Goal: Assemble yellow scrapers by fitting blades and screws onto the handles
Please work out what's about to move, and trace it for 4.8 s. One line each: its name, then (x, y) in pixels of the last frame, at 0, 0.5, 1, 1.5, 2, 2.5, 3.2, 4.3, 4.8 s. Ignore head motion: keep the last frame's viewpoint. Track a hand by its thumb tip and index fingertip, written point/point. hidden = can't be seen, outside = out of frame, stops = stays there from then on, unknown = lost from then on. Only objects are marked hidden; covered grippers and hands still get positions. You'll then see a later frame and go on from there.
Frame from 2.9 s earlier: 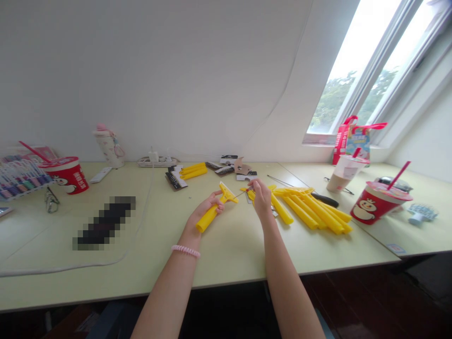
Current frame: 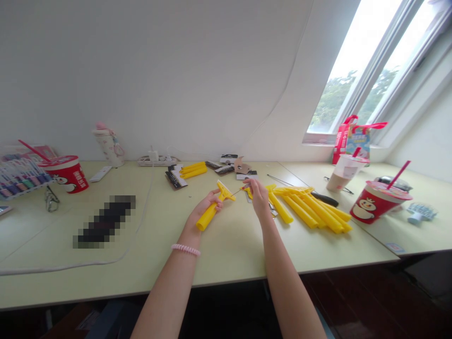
yellow scraper: (211, 209) (212, 209) (212, 209) (212, 209) (211, 205) (204, 200) (204, 201) (210, 205) (216, 210)
small screwdriver: (245, 186) (245, 187) (245, 188) (245, 187) (253, 182) hidden hidden hidden hidden
small screw: hidden hidden hidden hidden hidden hidden (213, 199) (239, 186) (232, 187)
left hand: (220, 204)/(222, 188) (221, 204)/(223, 189) (221, 205)/(223, 190) (221, 205)/(223, 190) (218, 198)/(216, 184) (208, 190)/(202, 178) (208, 191)/(202, 180) (218, 197)/(215, 182) (226, 205)/(230, 190)
right hand: (255, 180)/(245, 183) (251, 180)/(248, 182) (247, 182)/(247, 184) (243, 183)/(245, 189) (256, 179)/(256, 182) (232, 191)/(229, 193) (215, 199)/(215, 199) (240, 185)/(239, 185) (233, 187)/(232, 187)

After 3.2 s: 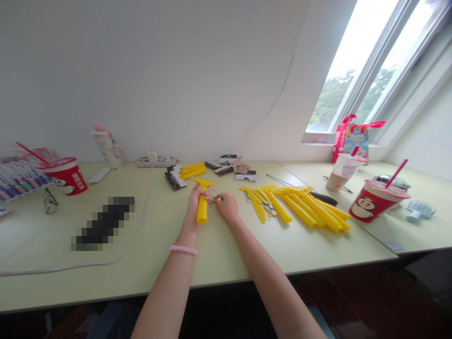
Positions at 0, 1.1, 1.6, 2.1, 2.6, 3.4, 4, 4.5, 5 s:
yellow scraper: (203, 202) (210, 205) (215, 211) stops
small screw: (213, 200) (238, 186) (231, 187) (230, 189) hidden hidden hidden hidden hidden
left hand: (207, 192)/(201, 181) (217, 198)/(214, 183) (225, 206)/(229, 191) (227, 207)/(231, 191) (222, 202)/(221, 187) (222, 203)/(222, 189) stops
right hand: (214, 200)/(214, 200) (239, 185)/(238, 185) (232, 187)/(231, 187) (231, 190)/(232, 190) (244, 184)/(244, 182) (246, 181)/(247, 180) (248, 181)/(244, 180) (247, 181)/(244, 188) (245, 181)/(245, 184)

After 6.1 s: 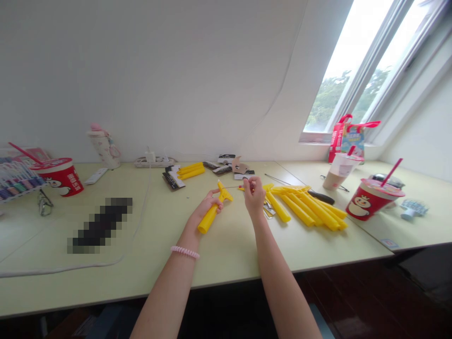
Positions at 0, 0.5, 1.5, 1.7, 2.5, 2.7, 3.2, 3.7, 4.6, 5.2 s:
small screwdriver: (242, 186) (242, 186) (241, 186) (241, 185) (242, 185) (241, 185) (242, 185) (238, 192) (238, 198) (238, 198)
left hand: (221, 204)/(222, 191) (221, 204)/(222, 190) (221, 204)/(220, 188) (221, 204)/(220, 187) (222, 205)/(222, 190) (222, 205)/(222, 190) (222, 204)/(222, 188) (219, 199)/(215, 184) (218, 198)/(213, 184) (214, 192)/(210, 181)
right hand: (246, 181)/(247, 183) (246, 181)/(247, 184) (245, 181)/(245, 184) (245, 181)/(242, 183) (245, 181)/(244, 183) (245, 181)/(243, 182) (248, 180)/(244, 182) (238, 201)/(234, 200) (244, 179)/(243, 179) (260, 175)/(258, 175)

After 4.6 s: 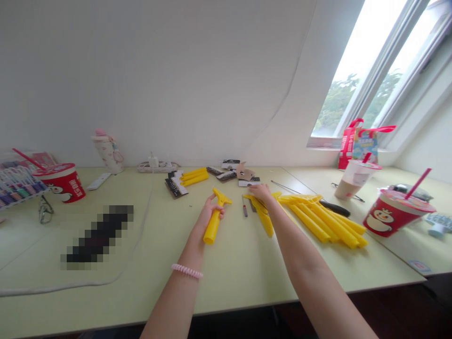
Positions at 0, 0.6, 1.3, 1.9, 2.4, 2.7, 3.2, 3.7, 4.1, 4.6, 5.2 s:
yellow scraper: (214, 218) (214, 216) (221, 204) (242, 216) (259, 218) (263, 224) (264, 227) (247, 213) (247, 205) (207, 185) (193, 186)
black and white cardboard sleeve: (249, 183) (256, 175) (244, 216) (244, 210) (252, 211) (247, 217) (245, 218) (232, 207) (229, 205) (193, 195) (175, 194)
left hand: (222, 208)/(217, 192) (219, 201)/(214, 189) (216, 195)/(215, 187) (235, 205)/(231, 189) (233, 199)/(243, 198) (240, 205)/(245, 201) (241, 205)/(241, 192) (233, 202)/(226, 189) (229, 199)/(219, 183) (189, 196)/(189, 187) (183, 197)/(176, 188)
right hand: (250, 187)/(249, 187) (267, 184)/(265, 183) (253, 217)/(249, 211) (251, 213)/(248, 208) (262, 207)/(260, 203) (259, 209)/(257, 206) (257, 207)/(255, 208) (252, 221)/(249, 206) (258, 208)/(252, 202) (268, 201)/(261, 197) (263, 203)/(256, 203)

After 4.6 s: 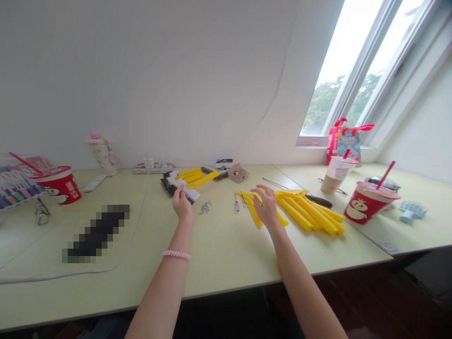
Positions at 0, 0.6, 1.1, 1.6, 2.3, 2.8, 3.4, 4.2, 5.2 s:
yellow scraper: (200, 183) (187, 185) stops
black and white cardboard sleeve: (186, 192) (170, 193) (169, 185) (173, 185) (172, 191) stops
yellow scraper handle: hidden hidden (294, 210) (302, 200) (221, 216) (215, 222) (214, 223) (216, 228) (215, 227)
metal scraper blade: hidden hidden hidden hidden hidden (265, 217) (264, 215) (263, 211) (239, 195)
left hand: (184, 194)/(183, 185) (178, 196)/(171, 188) (174, 191)/(170, 185) (175, 186)/(169, 179) (214, 192)/(219, 193) (212, 196)/(215, 198) (211, 197)/(214, 199) (222, 200)/(223, 204) (222, 201)/(223, 204)
right hand: (256, 195)/(250, 192) (252, 197)/(246, 198) (281, 196)/(279, 192) (300, 197)/(300, 198) (223, 204)/(222, 207) (268, 209)/(264, 209) unknown

